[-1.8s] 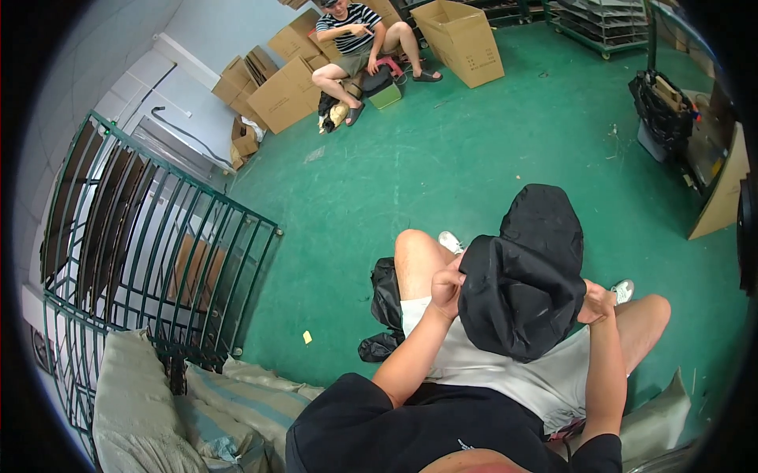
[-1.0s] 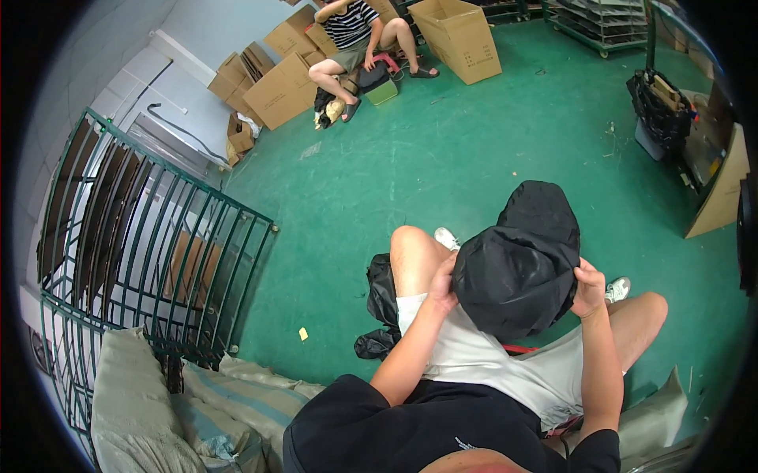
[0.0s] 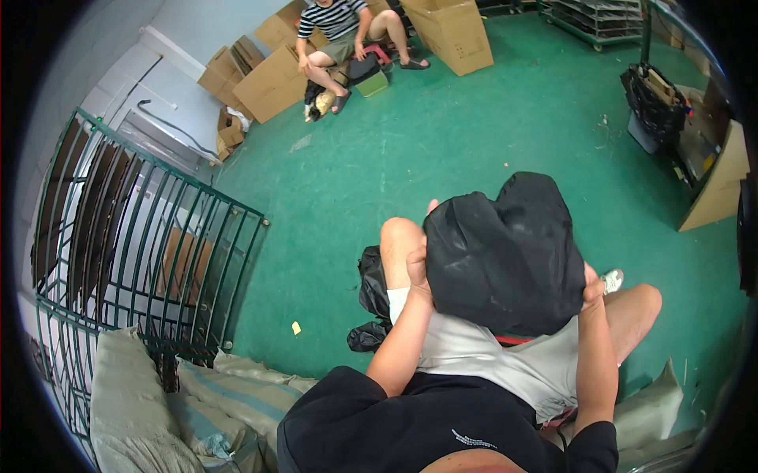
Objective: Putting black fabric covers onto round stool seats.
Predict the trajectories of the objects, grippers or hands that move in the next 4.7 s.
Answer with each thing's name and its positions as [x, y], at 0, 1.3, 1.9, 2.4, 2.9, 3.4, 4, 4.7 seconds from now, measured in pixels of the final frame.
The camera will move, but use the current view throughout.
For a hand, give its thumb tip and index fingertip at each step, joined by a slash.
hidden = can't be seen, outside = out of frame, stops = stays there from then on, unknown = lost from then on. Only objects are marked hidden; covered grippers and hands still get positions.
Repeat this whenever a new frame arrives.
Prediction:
black fabric cover: [502, 267] [597, 243] [591, 241] [565, 250] [566, 242] [536, 234] [527, 140] [528, 227]
left hand: [435, 248]/[438, 205] [524, 388]/[530, 370] [515, 402]/[520, 376] [532, 271]/[548, 279] [513, 266]/[529, 272] [503, 225]/[518, 228] [489, 120]/[485, 115] [492, 263]/[490, 269]
right hand: [587, 289]/[555, 252] [630, 216]/[620, 209] [625, 217]/[615, 211] [619, 219]/[599, 204] [617, 238]/[597, 212] [584, 221]/[569, 210] [573, 132]/[568, 132] [561, 255]/[570, 260]

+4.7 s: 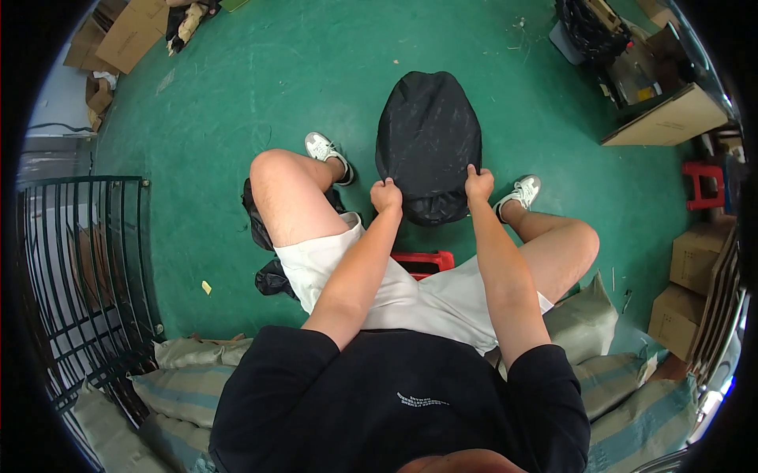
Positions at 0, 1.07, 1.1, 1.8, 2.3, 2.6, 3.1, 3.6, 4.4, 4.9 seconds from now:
black fabric cover: hidden hidden hidden [305, 206] [312, 206] [293, 211] [228, 140] [508, 227] [417, 229] [412, 238]
left hand: [391, 178]/[389, 184] [412, 195]/[401, 195] [413, 194]/[400, 195] [296, 242]/[294, 246] [333, 252]/[331, 248] [282, 228]/[277, 229] [253, 139]/[238, 165] [473, 333]/[473, 330] [382, 196]/[405, 172] [374, 220]/[406, 190]
right hand: [471, 165]/[482, 169] [459, 189]/[466, 191] [460, 189]/[466, 190] [452, 191]/[452, 191] [457, 216]/[457, 216] [451, 211]/[451, 209] [420, 199]/[417, 194] [485, 220]/[489, 203] [463, 180]/[482, 132] [422, 207]/[408, 185]

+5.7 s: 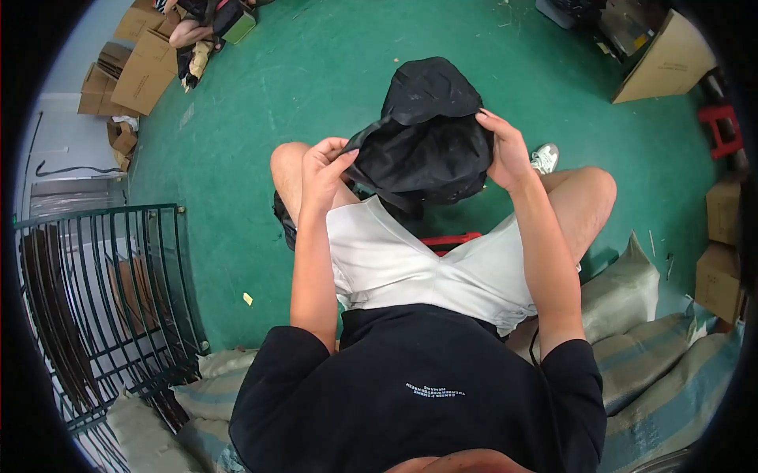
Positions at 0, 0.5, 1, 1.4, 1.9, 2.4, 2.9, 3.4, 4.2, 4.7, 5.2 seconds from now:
black fabric cover: [420, 157] [412, 158] [424, 191] [407, 192] [435, 174] [413, 174] [416, 149] [478, 154] [460, 136] [448, 103] [430, 36]
left hand: [348, 151]/[349, 144] [327, 135]/[352, 131] [374, 200]/[393, 191] [320, 160]/[351, 146] [340, 148]/[373, 138] [324, 163]/[352, 121] [351, 161]/[347, 100] [422, 157]/[446, 161] [352, 125]/[408, 116] [391, 89]/[403, 87] [385, 33]/[389, 35]
right hand: [476, 118]/[461, 107] [484, 116]/[466, 116] [470, 156]/[473, 143] [460, 160]/[444, 150] [513, 152]/[481, 127] [483, 161]/[447, 144] [506, 149]/[469, 102] [514, 117]/[499, 90] [523, 103]/[503, 91] [508, 58]/[483, 56] [469, 22]/[464, 21]

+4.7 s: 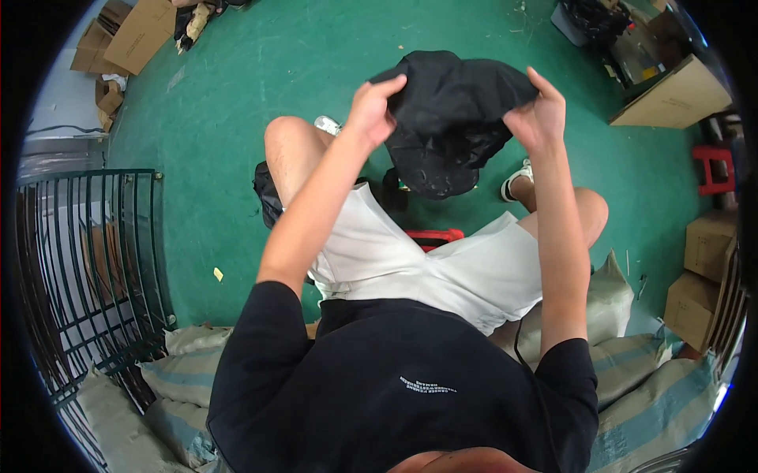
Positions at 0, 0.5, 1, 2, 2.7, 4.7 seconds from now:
black fabric cover: [456, 101] [438, 19] [427, 90] [419, 118] [415, 124] [448, 85]
left hand: [404, 77]/[415, 77] [402, 19]/[406, 22] [400, 132]/[404, 138] [434, 177]/[436, 187] [443, 181]/[443, 193] [343, 204]/[343, 202]
right hand: [530, 69]/[506, 62] [489, 24]/[483, 22] [471, 124]/[476, 130] [459, 163]/[460, 171] [470, 167]/[473, 174] [553, 159]/[554, 157]

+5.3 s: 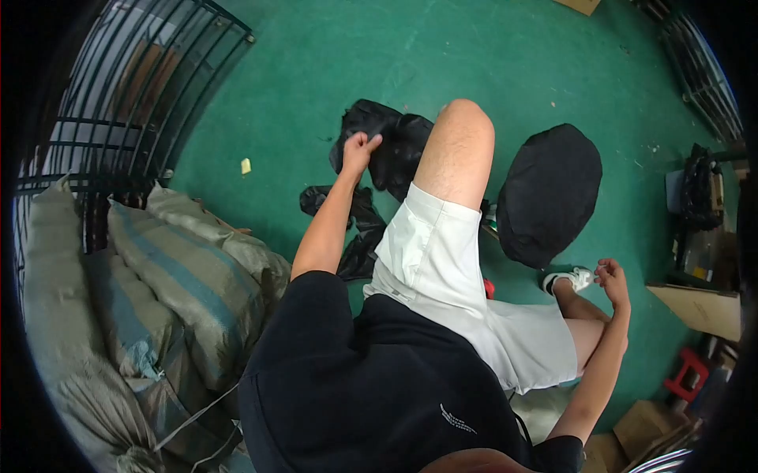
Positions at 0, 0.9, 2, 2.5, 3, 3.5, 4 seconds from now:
black fabric cover: [393, 151] [583, 242] [550, 251] [537, 241] [528, 243] [551, 219] [576, 207]
left hand: [383, 139]/[367, 149] [590, 235]/[589, 225] [554, 210]/[584, 219] [518, 171]/[532, 168] [548, 214]/[552, 214] [532, 132]/[542, 135] [567, 82]/[568, 81]
right hand: [599, 269]/[598, 264] [588, 238]/[599, 221] [558, 248]/[563, 219] [585, 241]/[590, 240] [536, 241]/[535, 223] [610, 229]/[587, 234] [571, 295]/[565, 255]

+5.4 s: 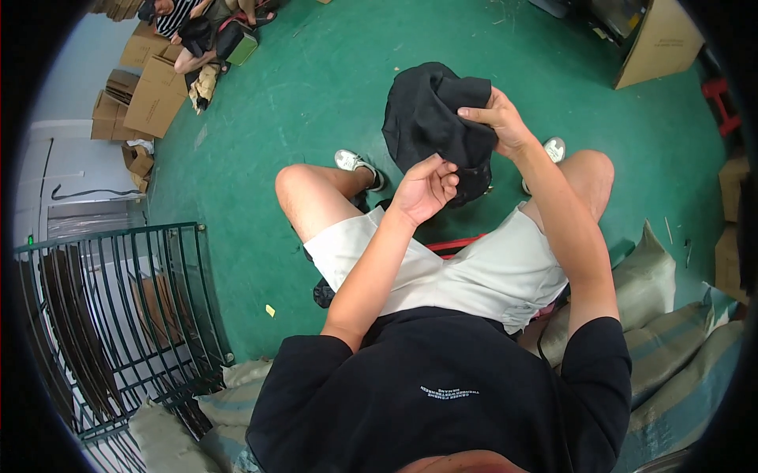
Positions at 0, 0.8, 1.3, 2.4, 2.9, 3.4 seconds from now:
black fabric cover: [444, 118] [407, 92] [370, 163] [457, 163] [407, 145] [393, 131]
left hand: [431, 151]/[445, 165] [330, 117]/[343, 102] [345, 120]/[362, 127] [390, 193]/[416, 165] [313, 179]/[355, 139] [330, 167]/[344, 144]
right hand: [462, 111]/[456, 89] [469, 100]/[451, 104] [466, 111]/[449, 100] [495, 81]/[483, 80] [496, 73]/[479, 77] [485, 98]/[458, 96]

